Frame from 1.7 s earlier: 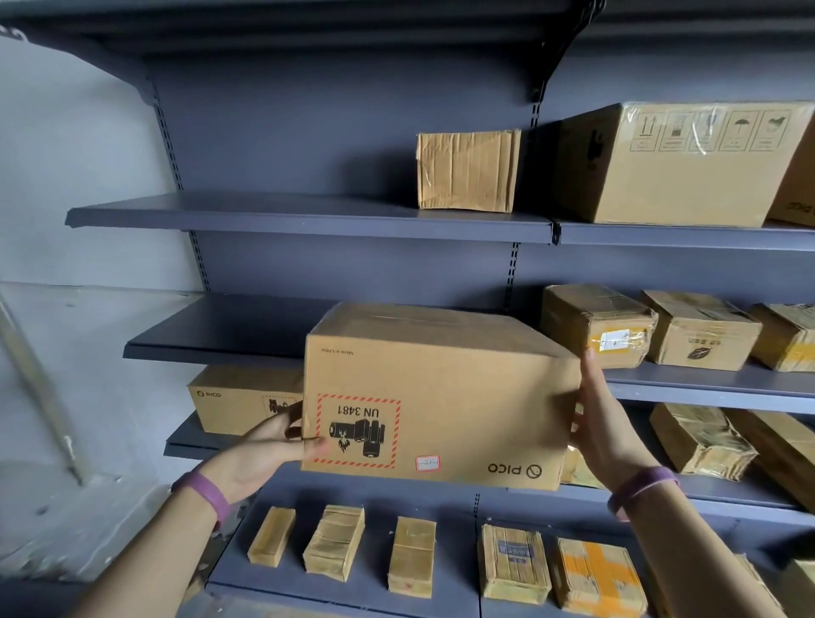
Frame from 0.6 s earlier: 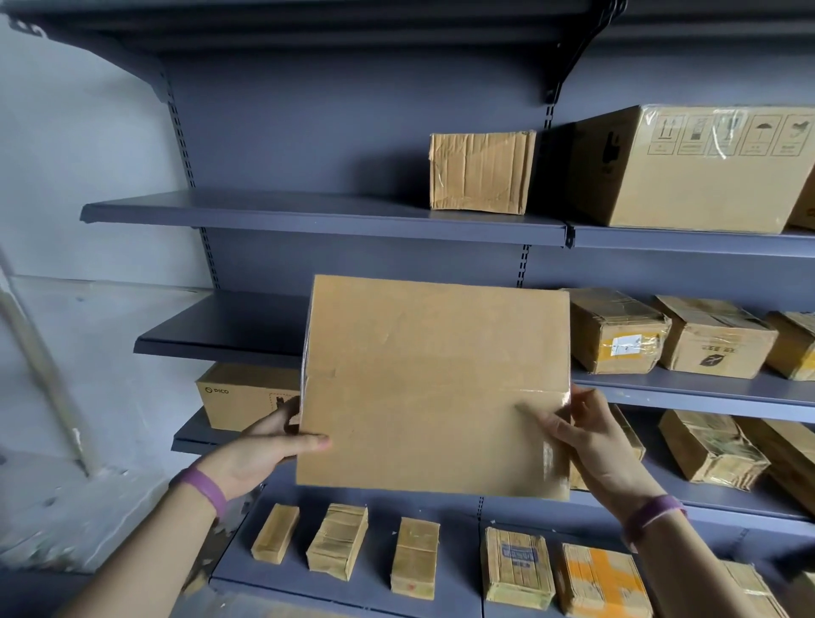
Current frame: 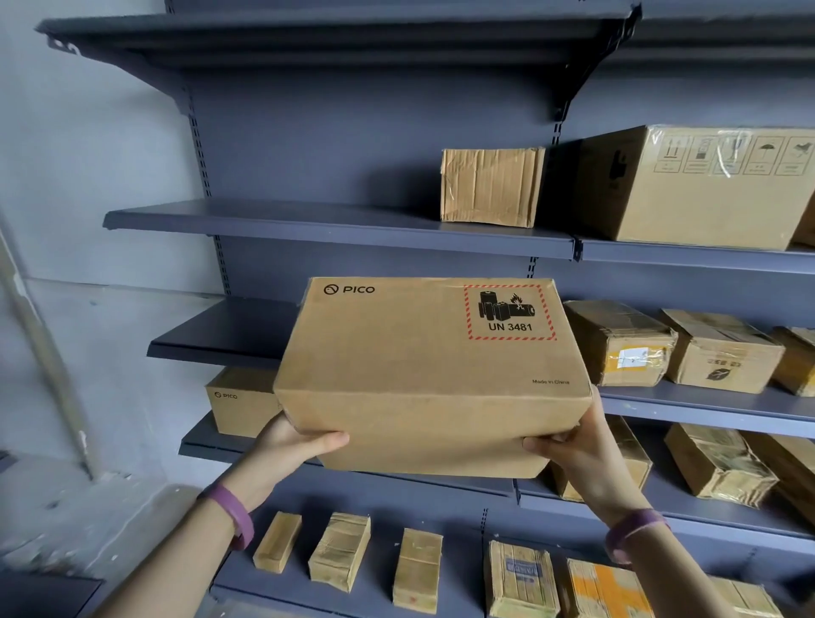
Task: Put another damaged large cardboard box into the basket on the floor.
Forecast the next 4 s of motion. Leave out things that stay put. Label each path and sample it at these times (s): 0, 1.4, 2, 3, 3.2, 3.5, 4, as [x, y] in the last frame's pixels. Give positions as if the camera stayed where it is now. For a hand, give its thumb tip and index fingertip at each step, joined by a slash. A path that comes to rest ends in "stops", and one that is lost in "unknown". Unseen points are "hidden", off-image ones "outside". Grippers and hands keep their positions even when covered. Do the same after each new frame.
large PICO cardboard box with shipping labels: [433, 372] [416, 335] [432, 334] [381, 354] [391, 362] [406, 355] [412, 352]
left hand: [355, 439]/[342, 417] [295, 361]/[310, 338] [330, 356]/[324, 340] [266, 376]/[294, 361] [255, 371]/[289, 363] [289, 366]/[325, 359] [271, 370]/[304, 370]
right hand: [525, 450]/[546, 394] [534, 377]/[502, 376] [537, 363]/[507, 351] [510, 358]/[462, 371] [507, 374]/[461, 378] [490, 383]/[469, 371] [508, 375]/[497, 373]

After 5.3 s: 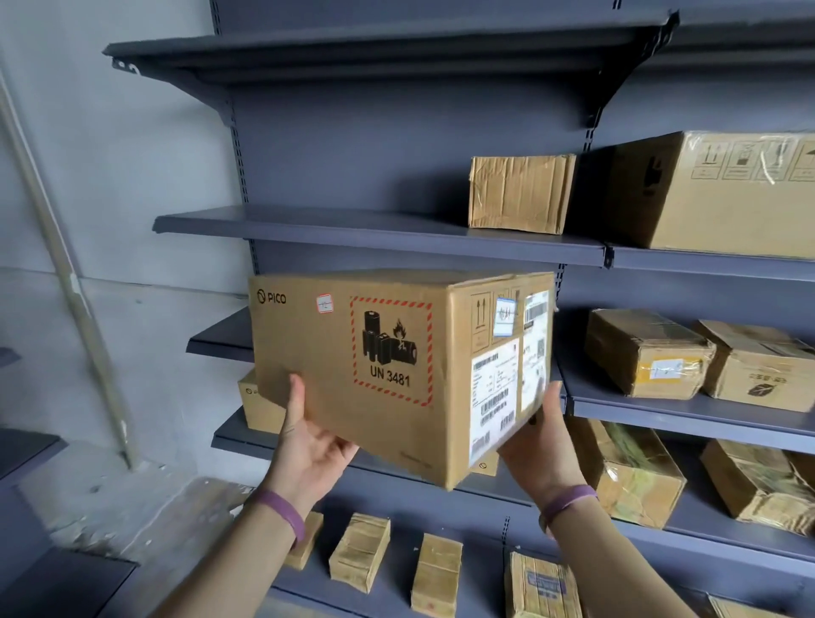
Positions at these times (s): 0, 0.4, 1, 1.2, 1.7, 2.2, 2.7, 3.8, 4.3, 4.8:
large PICO cardboard box with shipping labels: [407, 367] [443, 356] [448, 349] [447, 351] [421, 365] [499, 421] outside hidden hidden hidden
right hand: [547, 378]/[509, 382] [557, 381]/[525, 367] [526, 389]/[526, 395] [563, 369]/[522, 365] [555, 357]/[501, 357] [716, 455]/[623, 431] unknown

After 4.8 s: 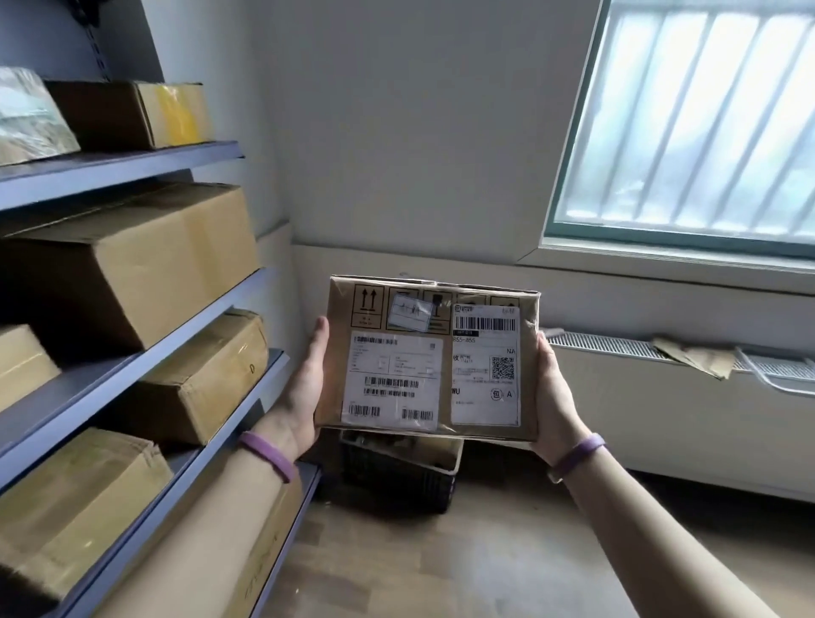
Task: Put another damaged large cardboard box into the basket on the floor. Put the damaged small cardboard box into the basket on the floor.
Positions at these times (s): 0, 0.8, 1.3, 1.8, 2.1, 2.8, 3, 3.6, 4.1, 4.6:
large PICO cardboard box with shipping labels: [429, 358] [431, 273] [444, 286] [449, 316] [454, 327] [453, 340] [453, 331] [453, 337] [453, 337] hidden
left hand: [320, 312]/[336, 318] [382, 236]/[402, 256] [408, 249]/[423, 267] [421, 282]/[433, 297] [426, 296]/[437, 309] [426, 306]/[432, 321] [421, 300]/[417, 315] [406, 266]/[406, 277] [356, 232]/[353, 241] [253, 236]/[255, 242]
right hand: [530, 328]/[485, 335] [478, 254]/[456, 263] [484, 267]/[465, 276] [480, 285]/[470, 300] [484, 299]/[475, 308] [481, 315]/[482, 320] [475, 303]/[477, 307] [431, 269]/[437, 269] [377, 237]/[377, 236] [274, 232]/[262, 228]

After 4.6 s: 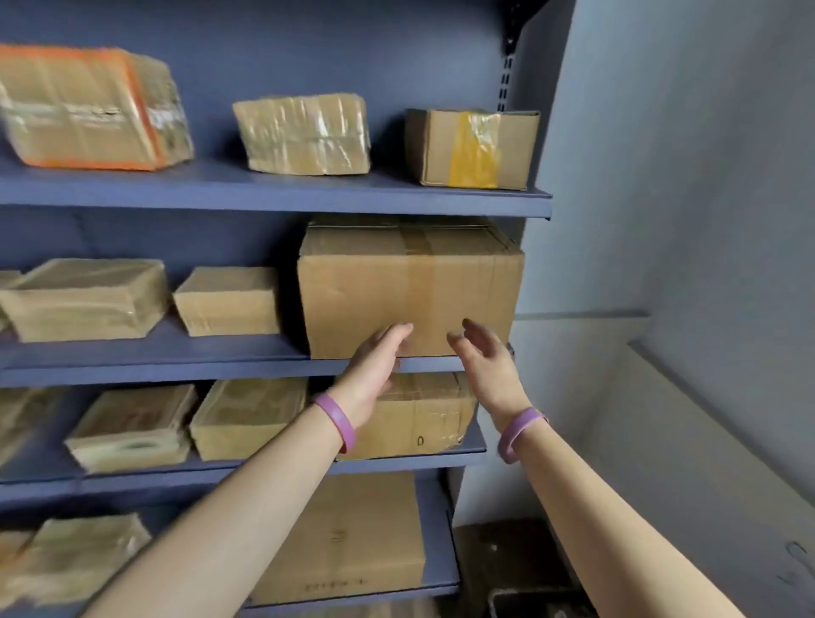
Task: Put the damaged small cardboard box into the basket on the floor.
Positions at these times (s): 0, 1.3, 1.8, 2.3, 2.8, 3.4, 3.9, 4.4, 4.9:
left hand: [410, 324]/[414, 331] outside outside outside outside outside outside outside outside
right hand: [451, 333]/[460, 318] outside outside outside outside outside outside outside outside

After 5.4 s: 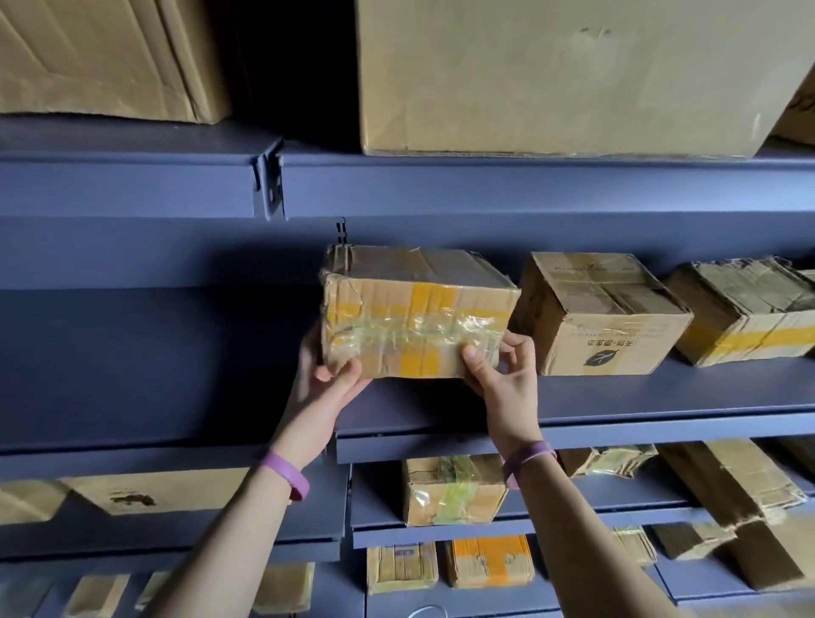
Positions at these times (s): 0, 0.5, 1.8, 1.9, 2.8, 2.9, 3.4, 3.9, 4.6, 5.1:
small crumpled cardboard box with yellow tape and white labels: [418, 313] [396, 333] [381, 318] [388, 323] [370, 309] [364, 312] [362, 309] [412, 297] [401, 312] [390, 301]
left hand: [365, 357]/[343, 323] [329, 347]/[344, 341] [321, 349]/[353, 333] [319, 342]/[351, 328] [308, 336]/[323, 328] [302, 330]/[326, 326] [304, 328]/[323, 324] [357, 354]/[347, 331] [344, 349]/[333, 333] [321, 369]/[321, 345]
right hand: [466, 345]/[486, 340] [496, 330]/[486, 319] [482, 310]/[475, 295] [471, 317]/[456, 313] [454, 335]/[450, 335] [447, 347]/[453, 344] [445, 337]/[447, 325] [464, 345]/[481, 301] [481, 352]/[457, 323] [443, 342]/[447, 319]

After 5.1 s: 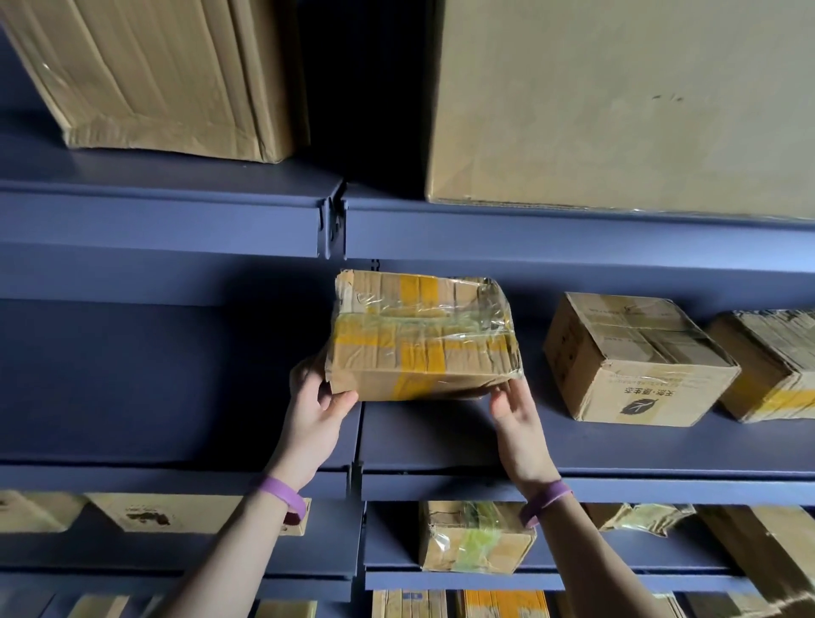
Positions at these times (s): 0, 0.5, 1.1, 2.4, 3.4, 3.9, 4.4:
small crumpled cardboard box with yellow tape and white labels: [423, 335] [424, 351] [425, 334] [634, 460] hidden hidden outside
left hand: [349, 399]/[350, 375] [359, 399]/[343, 349] [366, 401]/[359, 384] [471, 461]/[519, 459] outside outside outside
right hand: [479, 382]/[480, 357] [488, 389]/[492, 354] [496, 377]/[484, 359] [785, 574]/[730, 477] unknown

